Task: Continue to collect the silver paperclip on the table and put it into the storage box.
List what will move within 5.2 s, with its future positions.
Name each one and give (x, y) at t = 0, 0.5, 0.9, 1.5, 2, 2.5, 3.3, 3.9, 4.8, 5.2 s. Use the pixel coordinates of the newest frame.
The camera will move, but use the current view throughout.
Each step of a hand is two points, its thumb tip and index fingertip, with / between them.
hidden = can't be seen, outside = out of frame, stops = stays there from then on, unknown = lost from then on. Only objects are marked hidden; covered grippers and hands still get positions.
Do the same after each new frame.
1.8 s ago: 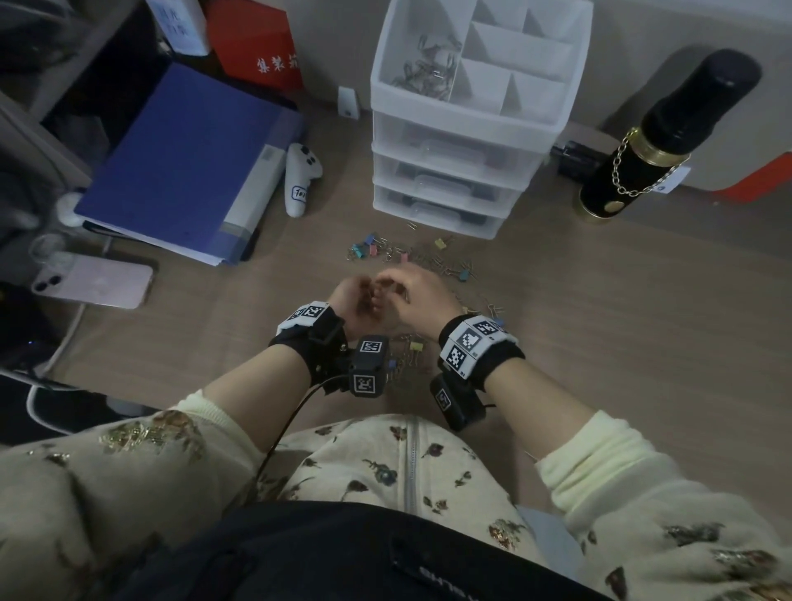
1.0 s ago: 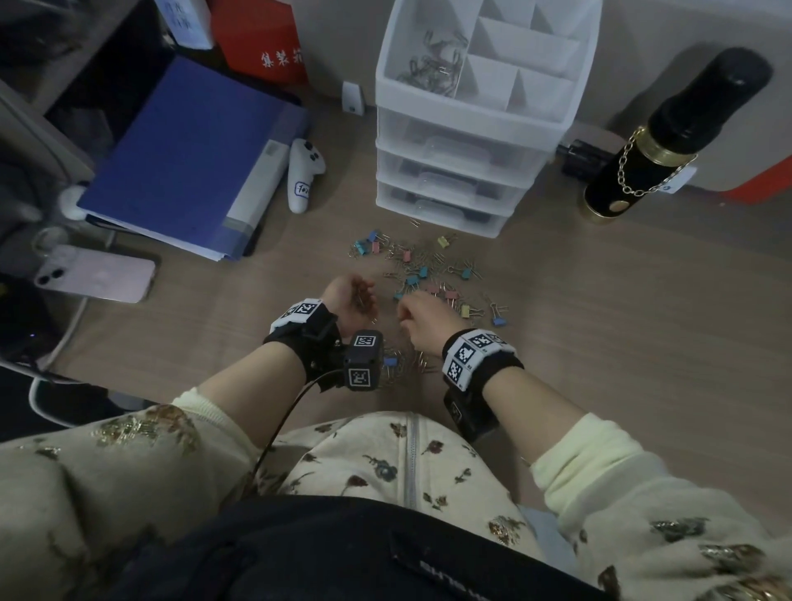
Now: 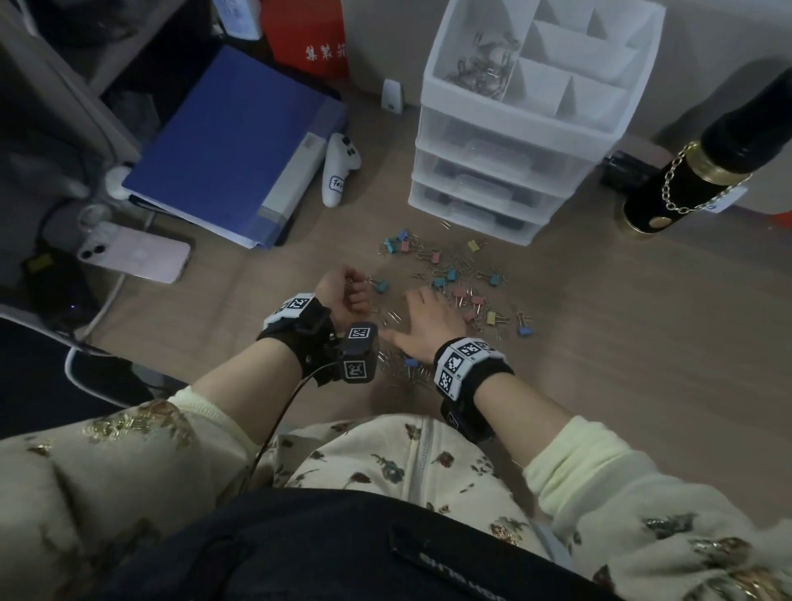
bunch of silver paperclips: (350, 292) (337, 297) (344, 300) (353, 301) (361, 297) (385, 303) (380, 305) (388, 305) stops
left hand: (359, 277)/(357, 280) (342, 281)/(346, 285) (346, 285)/(353, 287) (356, 286)/(362, 289) (363, 282)/(370, 285) (391, 286)/(400, 291) (385, 288)/(389, 294) (392, 286)/(405, 293) (393, 287)/(386, 293) (397, 286)/(394, 294)
right hand: (382, 330)/(406, 295) (367, 351)/(374, 302) (394, 335)/(399, 332) (390, 363)/(388, 349) (415, 335)/(410, 333) (389, 295)/(387, 288) (428, 362)/(423, 350) (428, 303)/(428, 306) (459, 336)/(444, 324) (457, 344)/(451, 338)

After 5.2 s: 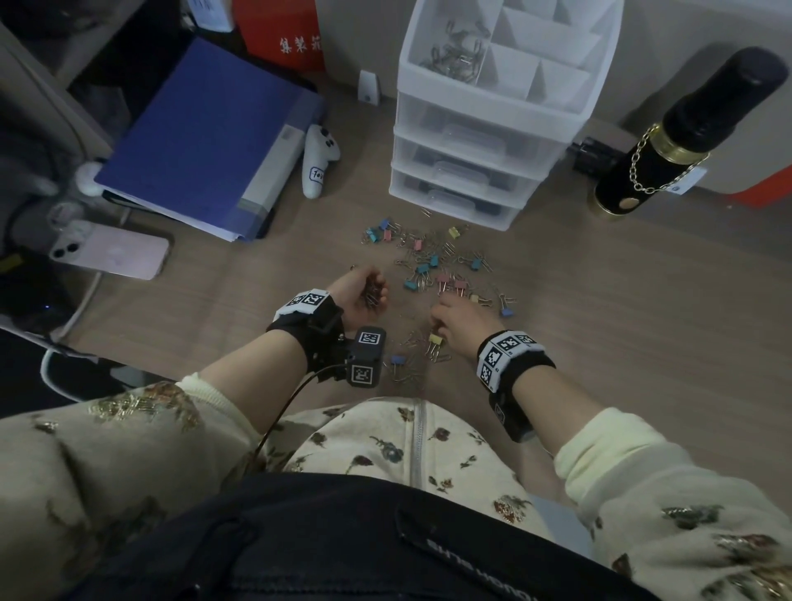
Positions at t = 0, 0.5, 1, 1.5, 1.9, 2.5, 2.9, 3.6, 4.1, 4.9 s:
bunch of silver paperclips: (371, 294) (376, 293) (370, 293) (367, 294) (370, 294) (392, 300) (377, 297) (343, 302) (358, 297) (362, 300)
blue binder clip: (398, 359) (398, 359) (398, 359) (398, 348) (434, 340) stops
left hand: (380, 273)/(377, 280) (377, 274)/(395, 279) (377, 277)/(387, 282) (371, 284)/(380, 286) (372, 282)/(385, 284) (399, 285)/(414, 289) (389, 285)/(389, 285) (354, 277)/(348, 284) (364, 282)/(373, 284) (370, 287)/(373, 290)
right hand: (441, 328)/(436, 322) (435, 295)/(432, 294) (411, 297)/(403, 290) (409, 352)/(404, 338) (419, 329)/(420, 328) (400, 283)/(390, 282) (413, 288)/(402, 284) (381, 351)/(373, 338) (418, 331)/(407, 330) (393, 306)/(390, 302)

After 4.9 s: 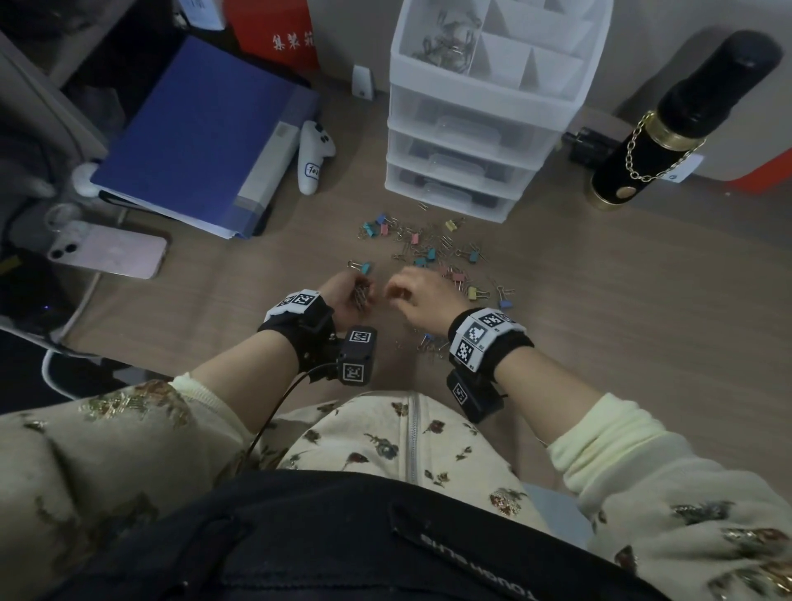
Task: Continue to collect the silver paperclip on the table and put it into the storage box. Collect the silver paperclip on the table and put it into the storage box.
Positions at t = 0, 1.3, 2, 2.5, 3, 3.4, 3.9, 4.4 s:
bunch of silver paperclips: (360, 295) (367, 295) (391, 201) (446, 32) (449, 35) (446, 45) stops
left hand: (368, 281)/(371, 283) (372, 280)/(379, 283) (406, 186)/(404, 183) outside outside (424, 52)/(450, 56) (394, 241)/(402, 242) (397, 267)/(409, 263)
right hand: (391, 299)/(387, 295) (397, 277)/(398, 281) (422, 176)/(414, 173) (483, 40)/(480, 5) (458, 49)/(463, 10) (465, 139)/(449, 118) (474, 271)/(462, 257) (454, 325)/(445, 313)

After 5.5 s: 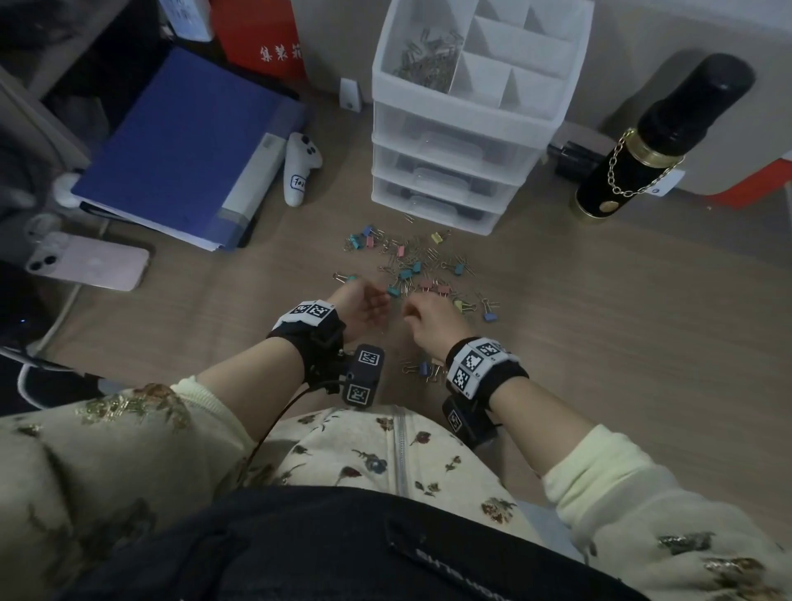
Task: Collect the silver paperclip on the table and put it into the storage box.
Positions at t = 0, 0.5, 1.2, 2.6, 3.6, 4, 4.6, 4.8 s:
small bunch of silver paperclips: hidden (353, 313) (334, 307) (325, 307) (297, 304) (296, 305) (316, 308) (304, 308)
left hand: (379, 292)/(390, 293) (357, 296)/(363, 299) (341, 291)/(344, 292) (325, 287)/(332, 290) (293, 283)/(302, 285) (290, 284)/(301, 286) (326, 280)/(333, 284) (305, 285)/(307, 292)
right hand: (406, 314)/(403, 314) (388, 354)/(390, 331) (379, 322)/(383, 319) (388, 321)/(395, 321) (356, 326)/(357, 311) (359, 333)/(357, 326) (318, 304)/(322, 295) (337, 346)/(336, 334)

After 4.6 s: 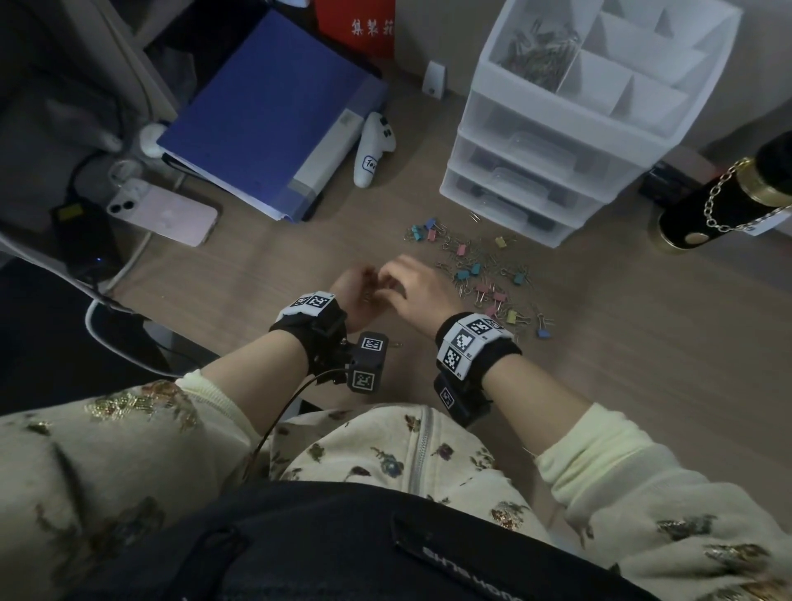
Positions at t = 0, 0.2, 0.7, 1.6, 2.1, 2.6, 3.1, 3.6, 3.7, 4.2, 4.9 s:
small bunch of silver paperclips: (369, 294) (356, 292) (348, 282) (343, 296) (347, 295) (346, 299) (354, 287) (409, 295) (421, 297) (408, 308) (412, 296)
blue binder clip: (467, 374) (467, 374) (467, 374) (467, 374) (467, 374) (467, 374) (467, 374) (467, 374) (467, 374) (467, 375) (512, 340)
left hand: (384, 267)/(390, 273) (361, 269)/(363, 277) (351, 261)/(349, 268) (349, 281)/(359, 282) (350, 276)/(359, 276) (348, 279)/(362, 279) (356, 269)/(370, 269) (422, 268)/(434, 272) (433, 278)/(439, 280) (423, 291)/(425, 296) (421, 270)/(428, 285)
right hand: (375, 291)/(380, 282) (386, 335)/(385, 323) (396, 344)/(396, 335) (407, 280)/(391, 276) (401, 288)/(389, 283) (400, 298)/(396, 295) (402, 286)/(402, 284) (417, 278)/(426, 277) (429, 282)/(435, 280) (458, 381)/(459, 367) (451, 379)/(453, 350)

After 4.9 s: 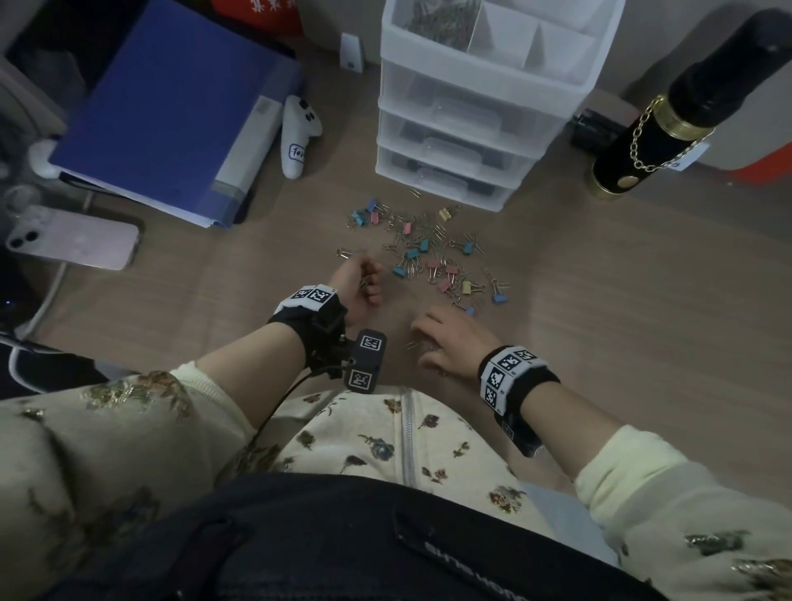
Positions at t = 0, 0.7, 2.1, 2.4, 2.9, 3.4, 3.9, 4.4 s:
small bunch of silver paperclips: (365, 284) (371, 287) (377, 300) stops
left hand: (370, 256)/(379, 270) (374, 264)/(384, 271) (391, 282)/(389, 289) (391, 282)/(389, 288) (391, 285)/(389, 288) (387, 282)/(389, 288) (389, 282)/(389, 287) (391, 282)/(394, 285)
right hand: (418, 360)/(415, 331) (426, 327)/(425, 329) (452, 353)/(439, 349) (448, 328)/(443, 327) (439, 374)/(427, 330) (434, 345)/(440, 337) (422, 343)/(427, 325) (429, 327)/(437, 321)

